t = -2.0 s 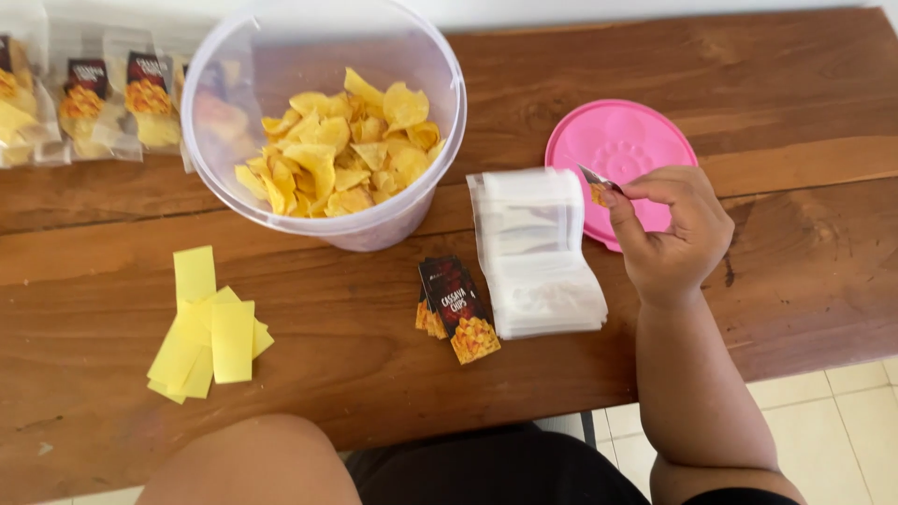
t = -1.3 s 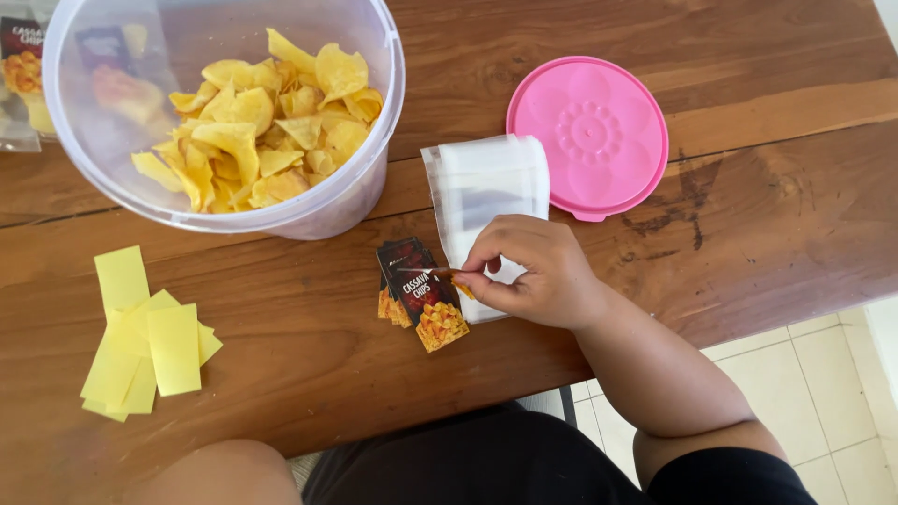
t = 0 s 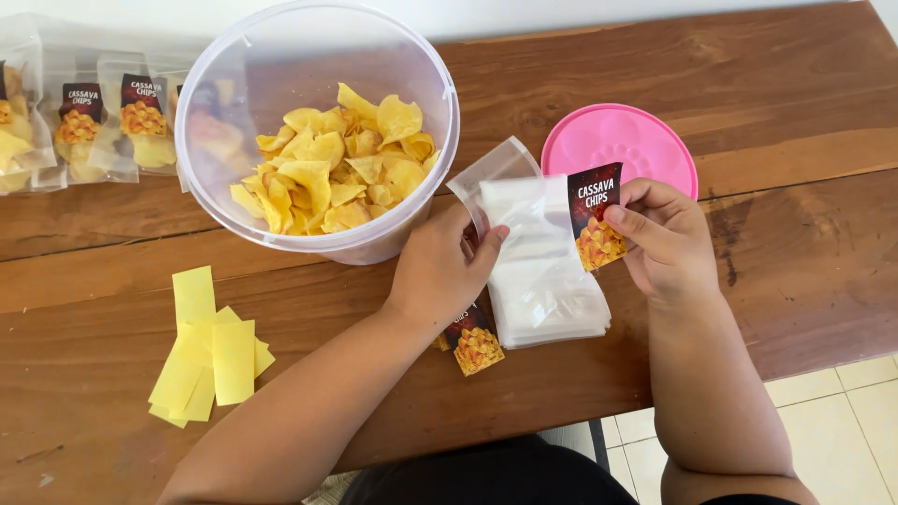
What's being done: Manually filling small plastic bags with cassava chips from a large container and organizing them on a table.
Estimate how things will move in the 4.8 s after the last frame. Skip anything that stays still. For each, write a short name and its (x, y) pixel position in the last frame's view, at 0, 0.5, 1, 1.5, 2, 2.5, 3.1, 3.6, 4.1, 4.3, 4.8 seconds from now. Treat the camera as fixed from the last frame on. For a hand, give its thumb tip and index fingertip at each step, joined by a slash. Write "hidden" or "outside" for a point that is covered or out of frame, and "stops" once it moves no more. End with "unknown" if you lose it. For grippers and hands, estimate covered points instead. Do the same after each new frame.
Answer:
cassava chips sticker label: (598, 216) (575, 253) (569, 288) (560, 300) (558, 300) (554, 302) (555, 304) (563, 307) (559, 312) (560, 318) (553, 302)
clear plastic pouch: (498, 189) (508, 189) (530, 217) (523, 227) (526, 235) (524, 235) (526, 237) (537, 237) (533, 241) (532, 243) (528, 252)
left hand: (501, 228)/(482, 238) (490, 217)/(489, 225) (505, 243)/(521, 201) (506, 249)/(519, 204) (502, 256)/(529, 225) (500, 255)/(528, 231) (506, 260)/(535, 243) (512, 269)/(531, 251) (498, 254)/(529, 248) (500, 255)/(531, 245) (539, 283)/(527, 242)
right hand: (607, 206)/(615, 203) (586, 246)/(600, 237) (579, 282)/(594, 274) (577, 288)/(588, 285) (574, 283)/(583, 294) (572, 284)/(580, 295) (570, 285)/(577, 295) (578, 286)/(588, 298) (575, 292)/(584, 303) (573, 295)/(583, 305) (569, 284)/(575, 299)

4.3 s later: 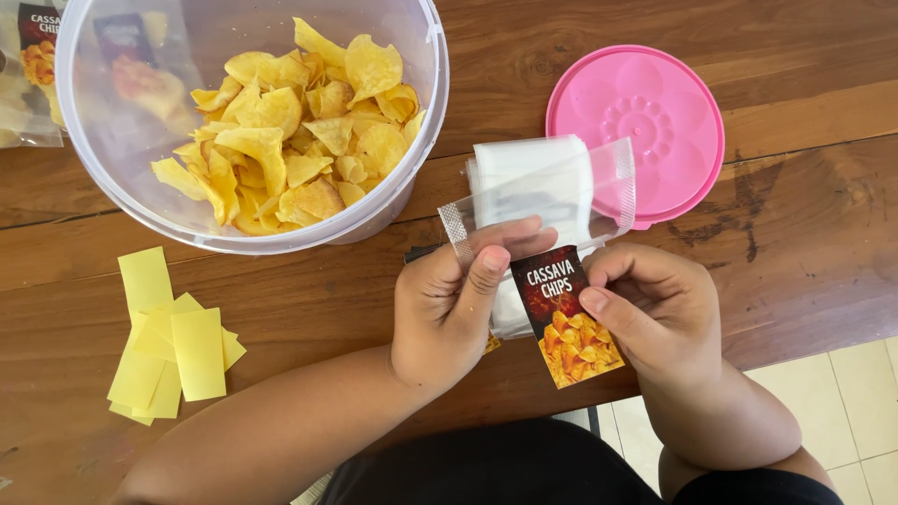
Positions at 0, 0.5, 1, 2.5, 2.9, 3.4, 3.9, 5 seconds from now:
cassava chips sticker label: (567, 316) (561, 300) (543, 295) (525, 275) (525, 275) (516, 271) (510, 263) (521, 256)
clear plastic pouch: (540, 238) (533, 247) (536, 276) (542, 254) (534, 247) (509, 226) (500, 222) (521, 224)
left hand: (499, 252)/(537, 234) (546, 282)/(532, 229) (534, 262)/(522, 228) (505, 301)/(527, 253) (496, 286)/(517, 243) (533, 263)/(492, 209) (525, 248)/(487, 215) (524, 257)/(502, 225)
right hand: (583, 290)/(595, 302) (578, 276)/(585, 292) (624, 302)/(613, 272) (530, 287)/(561, 232) (519, 290)/(549, 287) (536, 298)/(582, 263) (530, 290)/(566, 272) (535, 266)/(555, 273)

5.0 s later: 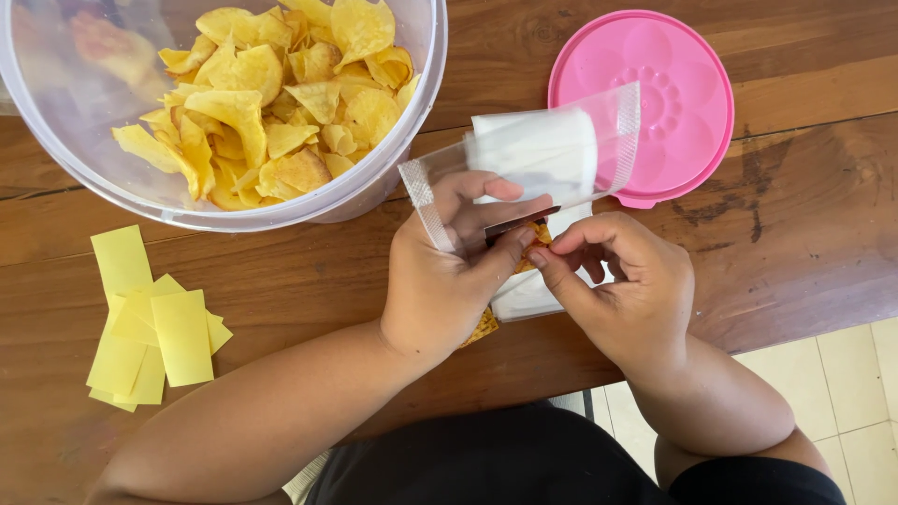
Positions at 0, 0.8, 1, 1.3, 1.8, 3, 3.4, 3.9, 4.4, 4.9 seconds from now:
cassava chips sticker label: (523, 236) (526, 223) (543, 247) (537, 253) (525, 272) (456, 256) (474, 242) (494, 225) (511, 206) (460, 242)
clear plastic pouch: (523, 201) (517, 201) (543, 220) (548, 230) (512, 234) (493, 272) (548, 217) (491, 259) (517, 238) (469, 250)
left hand: (526, 237)/(504, 201) (525, 222)/(537, 183) (541, 238)/(555, 215) (539, 250)/(559, 217) (492, 217)/(538, 173) (609, 387)/(500, 365) (533, 317)/(512, 322) (562, 392)/(526, 372) (550, 327)/(548, 328) (576, 362)/(533, 347)
right hand: (537, 246)/(559, 253) (593, 231)/(620, 211) (566, 248)/(634, 174) (546, 263)/(573, 205) (555, 315)/(557, 257) (579, 302)/(609, 290) (516, 397)/(548, 315) (508, 393)/(559, 340) (531, 351)/(581, 307) (510, 377)/(556, 345)

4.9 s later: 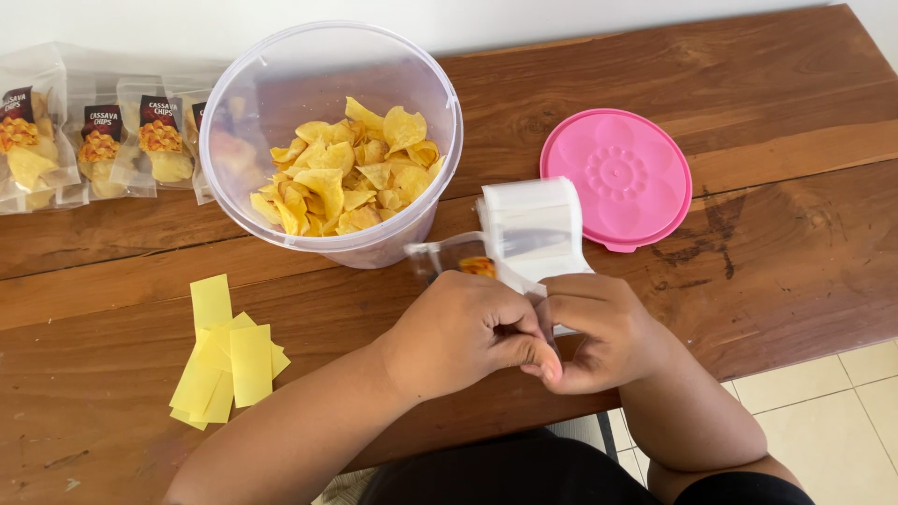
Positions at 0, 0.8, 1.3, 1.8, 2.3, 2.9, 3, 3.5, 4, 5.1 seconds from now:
cassava chips sticker label: (477, 268) (500, 280) (504, 269) (569, 235) (568, 237) (541, 244) (543, 222) (568, 249) (513, 321) (513, 383)
clear plastic pouch: (484, 274) (511, 307) (511, 286) (557, 258) (548, 255) (541, 262) (553, 231) (576, 249) (518, 313) (506, 389)
left hand: (568, 351)/(536, 346) (553, 336)/(538, 366) (566, 391)/(524, 364) (578, 366)/(536, 295) (520, 312)/(502, 302) (544, 306)/(508, 327) (563, 323)/(498, 344) (511, 233)/(528, 216) (517, 282)/(524, 268) (488, 371)/(482, 313)
right hand: (519, 367)/(555, 347) (565, 355)/(558, 354) (559, 348)/(538, 358) (557, 324)/(561, 331) (531, 298)/(541, 304) (557, 283)/(560, 313) (579, 281)/(571, 308) (656, 319)/(639, 331) (641, 239)/(631, 196) (521, 336)/(527, 325)

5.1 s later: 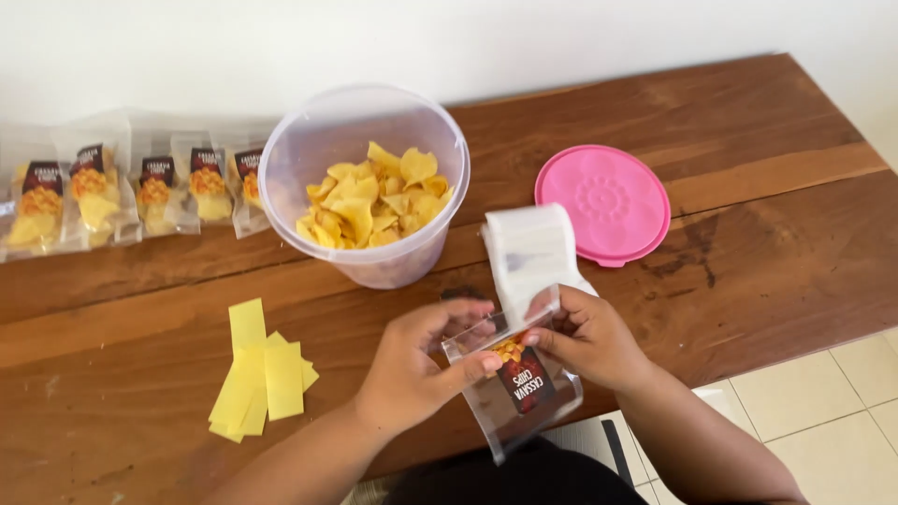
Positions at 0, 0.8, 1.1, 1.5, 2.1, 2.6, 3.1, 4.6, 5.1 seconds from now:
cassava chips sticker label: (521, 373) (703, 265) (709, 257) stops
clear plastic pouch: (515, 376) (703, 268) (706, 261) (714, 261) stops
clear plastic pouch: hidden (544, 268) (544, 268) (544, 268) (544, 268) (544, 268) (546, 272) (379, 392) (392, 366)
cassava chips sticker label with yellow backing: (471, 316) (471, 316) (471, 316) (471, 316) (471, 316) (471, 316) (471, 316) (471, 316) (466, 334)
left hand: (499, 357)/(490, 312) (589, 317)/(587, 295) (572, 330)/(566, 286) (571, 337)/(562, 286) (563, 333)/(553, 310) (563, 337)/(555, 314) (560, 340)/(555, 316) (396, 345)/(393, 291) (381, 340)/(395, 337)
right hand: (525, 338)/(530, 328) (721, 247)/(737, 258) (698, 262)/(717, 254) (625, 257)/(640, 236) (533, 257)/(545, 210) (540, 260)/(543, 211) (550, 259)/(550, 203) (477, 353)/(480, 344) (487, 333)/(477, 333)

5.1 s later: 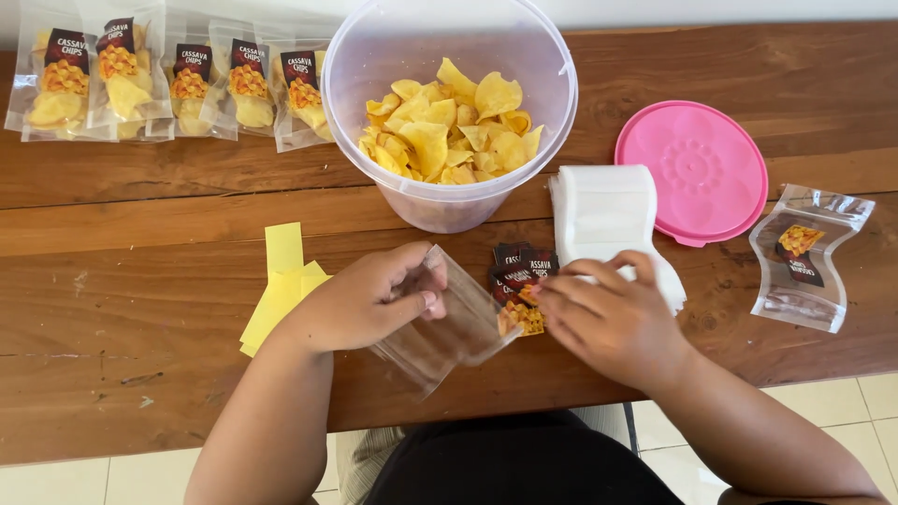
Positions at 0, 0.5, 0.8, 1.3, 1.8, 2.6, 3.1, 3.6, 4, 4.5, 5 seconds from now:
clear plastic pouch: (442, 323) (447, 395) (445, 370) (446, 356) (432, 342) stops
cassava chips sticker label with yellow backing: (523, 299) (477, 302) (500, 334) (502, 335) (495, 320) (503, 330) stops
left hand: (431, 292)/(445, 291) (474, 300)/(477, 282) (510, 318)/(505, 314) (527, 327)/(509, 322) (517, 313)/(496, 315) (517, 312)/(504, 313) (513, 307)/(502, 312) (519, 319)/(508, 320) (513, 311)/(501, 317) (519, 320)/(505, 322) (512, 312)/(499, 319)
right hand: (549, 302)/(537, 300) (516, 349)/(505, 331) (543, 326)/(523, 309) (532, 343)/(527, 328) (525, 329)/(525, 320) (536, 307)/(529, 315) (540, 320)/(532, 317) (539, 319)/(535, 322) (546, 318)/(537, 317) (539, 326)/(542, 329) (547, 322)/(538, 320)

